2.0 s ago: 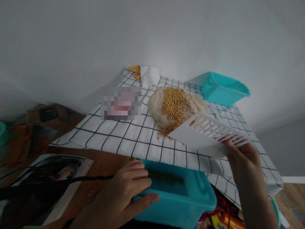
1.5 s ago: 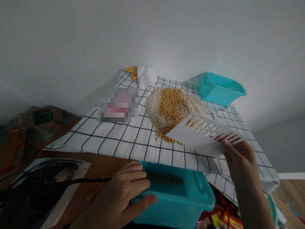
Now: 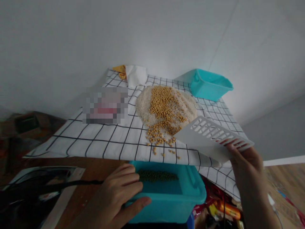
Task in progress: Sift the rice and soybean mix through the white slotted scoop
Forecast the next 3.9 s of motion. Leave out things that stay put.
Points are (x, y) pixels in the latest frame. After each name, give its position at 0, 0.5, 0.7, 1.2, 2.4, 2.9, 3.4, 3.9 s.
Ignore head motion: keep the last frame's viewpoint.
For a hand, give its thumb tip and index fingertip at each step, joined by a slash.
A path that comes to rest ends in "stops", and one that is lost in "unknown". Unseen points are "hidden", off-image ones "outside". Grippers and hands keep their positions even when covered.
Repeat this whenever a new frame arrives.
white slotted scoop: (213, 138) (209, 140) (209, 141) (210, 142) (205, 144) (203, 137) (201, 138) (198, 136)
right hand: (227, 144)/(224, 142) (224, 147)/(222, 145) (224, 147)/(222, 145) (224, 148)/(221, 145) (221, 149)/(218, 145) (218, 144)/(215, 140) (216, 144)/(213, 142) (212, 141)/(210, 137)

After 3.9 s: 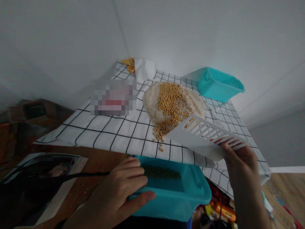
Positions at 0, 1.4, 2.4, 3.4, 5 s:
white slotted scoop: (206, 136) (199, 136) (190, 142) (210, 121) hidden
teal plastic bin with beans: (167, 188) (166, 189) (165, 188) (167, 186) (175, 190)
left hand: (152, 190)/(135, 200) (152, 189)/(135, 197) (152, 189)/(134, 197) (151, 191)/(137, 198) (162, 193)/(150, 201)
right hand: (221, 142)/(219, 139) (215, 141)/(213, 137) (208, 140)/(205, 137) (225, 128)/(225, 126) unknown

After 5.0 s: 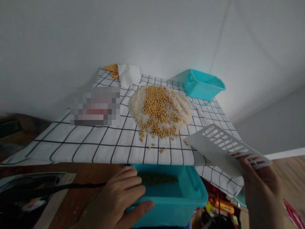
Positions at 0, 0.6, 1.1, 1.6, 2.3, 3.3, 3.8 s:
white slotted scoop: hidden (212, 149) (202, 145) (205, 146) (201, 134) (216, 152) (208, 153)
teal plastic bin with beans: (164, 194) (164, 195) (158, 194) (155, 195) (158, 193) stops
left hand: (151, 200)/(138, 211) (150, 197)/(138, 208) (141, 205)/(131, 211) (140, 197)/(122, 209) (142, 197)/(128, 210) stops

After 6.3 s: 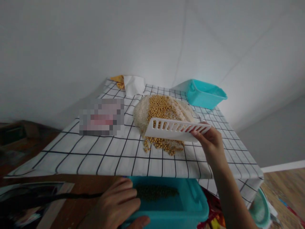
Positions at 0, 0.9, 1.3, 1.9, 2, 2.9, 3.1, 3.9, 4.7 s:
white slotted scoop: (176, 130) (206, 146) (207, 150) (205, 154) (205, 154) (193, 154) (192, 156) (174, 137) (168, 135)
teal plastic bin with beans: (164, 204) (161, 209) stops
left hand: (146, 214)/(131, 226) (143, 214)/(127, 228) (146, 215)/outside (146, 213)/outside (147, 214)/outside (145, 217)/outside (144, 216)/outside stops
right hand: (191, 131)/(190, 132) (220, 154)/(218, 150) (222, 160)/(221, 153) (221, 163)/(219, 155) (220, 163)/(219, 156) (208, 163)/(208, 157) (209, 163)/(208, 159) (189, 143)/(188, 140) (183, 132)/(183, 128)

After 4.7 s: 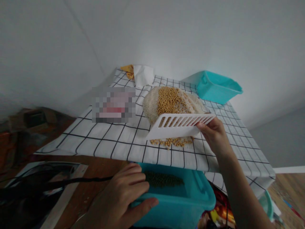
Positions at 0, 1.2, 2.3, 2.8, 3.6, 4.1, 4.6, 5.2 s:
white slotted scoop: (178, 126) (175, 129) (205, 144) (208, 148) (206, 146) (207, 152) (178, 131) (185, 129)
right hand: (195, 124)/(194, 120) (192, 124)/(190, 123) (222, 148)/(221, 143) (225, 151)/(223, 149) (223, 152)/(221, 151) (219, 154)/(219, 151) (196, 130)/(196, 129) (204, 125)/(203, 123)

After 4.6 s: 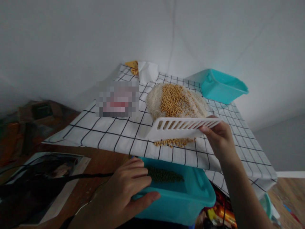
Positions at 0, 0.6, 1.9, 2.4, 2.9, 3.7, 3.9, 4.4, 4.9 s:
white slotted scoop: (181, 128) (188, 127) (240, 156) hidden hidden (231, 159) (230, 159) (226, 160) (223, 157)
right hand: (199, 128)/(199, 127) (207, 123)/(206, 121) (261, 166)/(260, 164) unknown

